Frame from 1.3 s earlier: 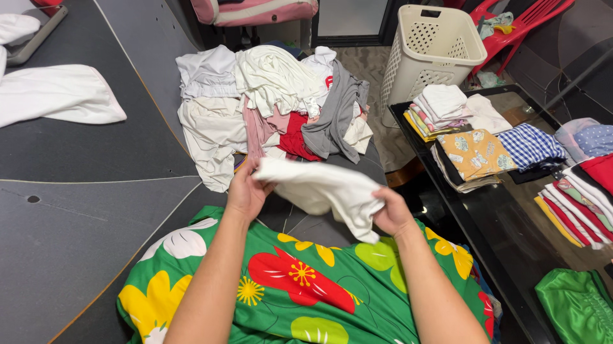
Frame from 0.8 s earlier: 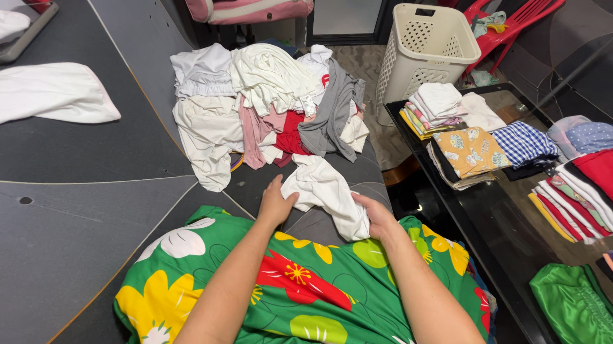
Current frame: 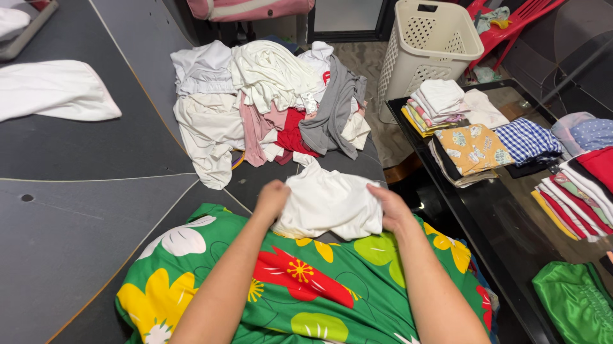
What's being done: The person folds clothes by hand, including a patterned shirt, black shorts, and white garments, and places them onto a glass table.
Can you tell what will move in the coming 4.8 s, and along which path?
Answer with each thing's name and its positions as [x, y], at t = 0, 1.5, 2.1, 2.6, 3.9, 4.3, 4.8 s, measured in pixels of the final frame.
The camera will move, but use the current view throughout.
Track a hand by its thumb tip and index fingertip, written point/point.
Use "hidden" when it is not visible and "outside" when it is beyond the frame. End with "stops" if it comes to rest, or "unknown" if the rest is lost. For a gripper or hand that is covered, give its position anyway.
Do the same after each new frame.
white garment: [329, 203] [329, 159] [322, 191] [323, 191] [325, 174] stops
left hand: [287, 190]/[286, 193] [254, 128]/[251, 118] [264, 217]/[267, 217] [259, 223]/[263, 220] [269, 152]/[266, 155] stops
right hand: [368, 185]/[357, 186] [406, 128]/[407, 116] [387, 218]/[385, 207] [391, 222]/[389, 217] [378, 152]/[381, 153] stops

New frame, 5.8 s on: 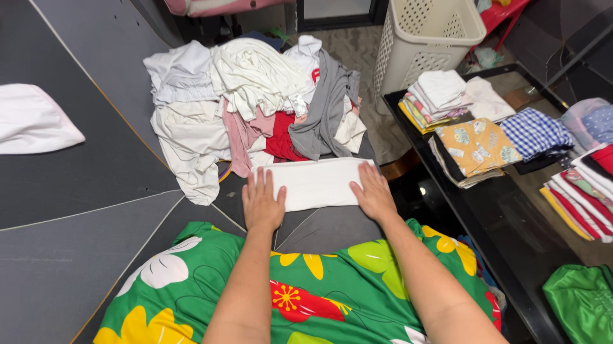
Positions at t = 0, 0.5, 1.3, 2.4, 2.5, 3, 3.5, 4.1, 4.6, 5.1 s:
white garment: [318, 184] [318, 184] [324, 203] [276, 215] [274, 216] [272, 218] [284, 210] [303, 206] [312, 233] [314, 215]
left hand: [283, 188]/[267, 170] [298, 220]/[290, 188] [256, 195]/[260, 195] [252, 198]/[248, 200] [242, 199]/[238, 201] [234, 200]/[221, 202] [269, 195]/[255, 198] [293, 191]/[298, 188] [311, 212]/[316, 216] [298, 200]/[299, 204]
right hand: [352, 184]/[362, 165] [357, 213]/[356, 185] [386, 178]/[378, 178] [292, 195]/[289, 190] [296, 202]/[294, 191] [298, 211]/[308, 188] [295, 197]/[291, 191] [316, 189]/[303, 185] [314, 203]/[312, 186] [330, 184]/[330, 195]

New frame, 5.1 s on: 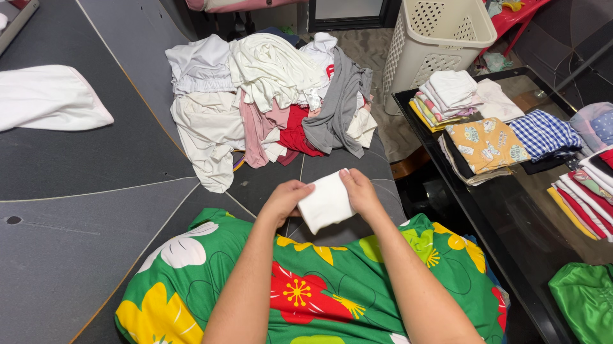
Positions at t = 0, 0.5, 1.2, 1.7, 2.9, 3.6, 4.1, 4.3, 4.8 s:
white garment: [325, 202] [327, 196] [347, 193] [579, 137] outside outside stops
gray garment: [337, 107] [337, 107] [337, 107] [337, 107] [337, 107] [337, 107] [337, 107] [337, 107] [333, 119]
left hand: [310, 186]/[310, 191] [302, 178]/[303, 186] [322, 171]/[318, 188] [442, 183]/[432, 174] [440, 192]/[433, 182] [374, 164]/[372, 142] [256, 184]/[243, 162] [272, 188]/[263, 172] [282, 184]/[275, 170]
right hand: [341, 171]/[341, 183] [346, 170]/[347, 180] [368, 165]/[370, 174] outside outside [578, 166]/[611, 135] [384, 155]/[391, 128] [334, 152]/[337, 131] [313, 175]/[310, 172]

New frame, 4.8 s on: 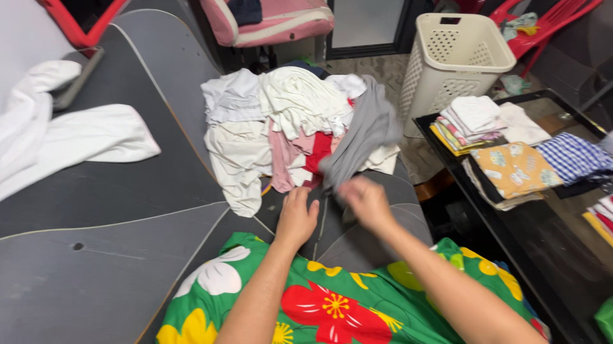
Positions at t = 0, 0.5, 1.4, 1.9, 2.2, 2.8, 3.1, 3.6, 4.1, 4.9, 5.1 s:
gray garment: [362, 139] [359, 228] [345, 228] [350, 198] [365, 195] [371, 161] [367, 175] [394, 162] [398, 217] [365, 205] [373, 209]
left hand: [316, 202]/[308, 189] [354, 234]/[349, 226] [298, 181]/[296, 186] [298, 161]/[305, 167] [263, 130]/[269, 141] [265, 111]/[271, 112] [267, 116]/[269, 126] [233, 140]/[240, 138] [404, 123]/[405, 125] [317, 129]/[308, 134] [330, 136]/[320, 134]
right hand: [345, 193]/[343, 191] [368, 232]/[361, 247] [394, 207]/[404, 191] [417, 179]/[406, 180] [483, 134]/[469, 132] [508, 110]/[493, 111] [499, 118]/[492, 120] [585, 141]/[571, 134] [421, 118]/[409, 115] [428, 171]/[417, 178] [429, 165]/[435, 157]

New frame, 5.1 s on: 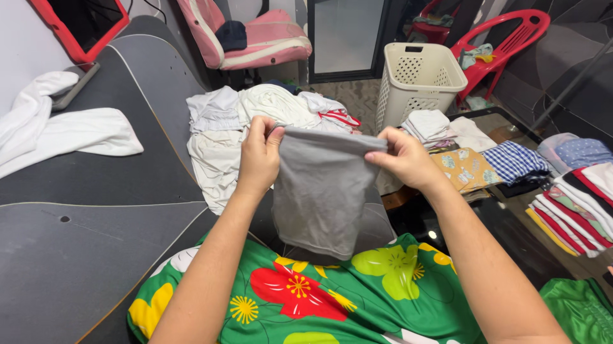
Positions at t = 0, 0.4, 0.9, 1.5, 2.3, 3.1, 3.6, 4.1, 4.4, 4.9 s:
gray garment: [321, 191] [345, 162] [335, 229] [331, 230] [331, 210] [324, 198] [330, 200] stops
left hand: [281, 128]/[274, 127] [290, 165]/[293, 154] [295, 258]/[297, 254] [320, 209]/[314, 191] [306, 181]/[305, 175] [301, 243]/[302, 241] [309, 244]/[309, 231] [326, 250]/[327, 239] [318, 244]/[323, 238] [316, 249]/[318, 242]
right hand: [369, 156]/[374, 150] [401, 174]/[395, 159] [365, 266]/[359, 259] [346, 210]/[357, 193] [363, 179]/[366, 176] [355, 241]/[353, 235] [358, 238]/[363, 235] [355, 233]/[357, 231] [365, 236]/[365, 233] [364, 242]/[367, 240]

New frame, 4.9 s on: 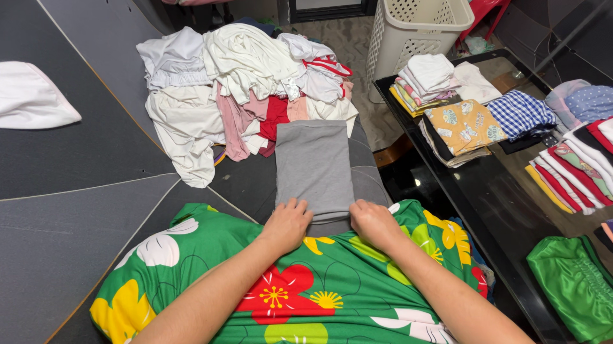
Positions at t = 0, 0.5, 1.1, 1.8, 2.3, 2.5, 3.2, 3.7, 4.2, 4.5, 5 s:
gray garment: [313, 171] [317, 177] [323, 175] [325, 173] [326, 172] [326, 170] [325, 169] [327, 167] [327, 167] [332, 173] [358, 177]
left hand: [301, 227]/[303, 220] [291, 225]/[295, 214] [297, 214]/[298, 203] [294, 158]/[288, 160] [294, 153]/[290, 162] [295, 152]/[290, 163] [292, 151]/[288, 163] [321, 163]/[316, 146] [315, 164]/[302, 148] [309, 160]/[297, 151] [329, 159]/[319, 157]
right hand: [354, 218]/[357, 216] [357, 235]/[352, 218] [368, 217]/[362, 206] [356, 156]/[360, 153] [359, 154]/[363, 159] [354, 155]/[358, 151] [352, 144]/[357, 150] [321, 162]/[326, 147] [352, 161]/[365, 147] [351, 163]/[368, 154] [378, 167]/[369, 170]

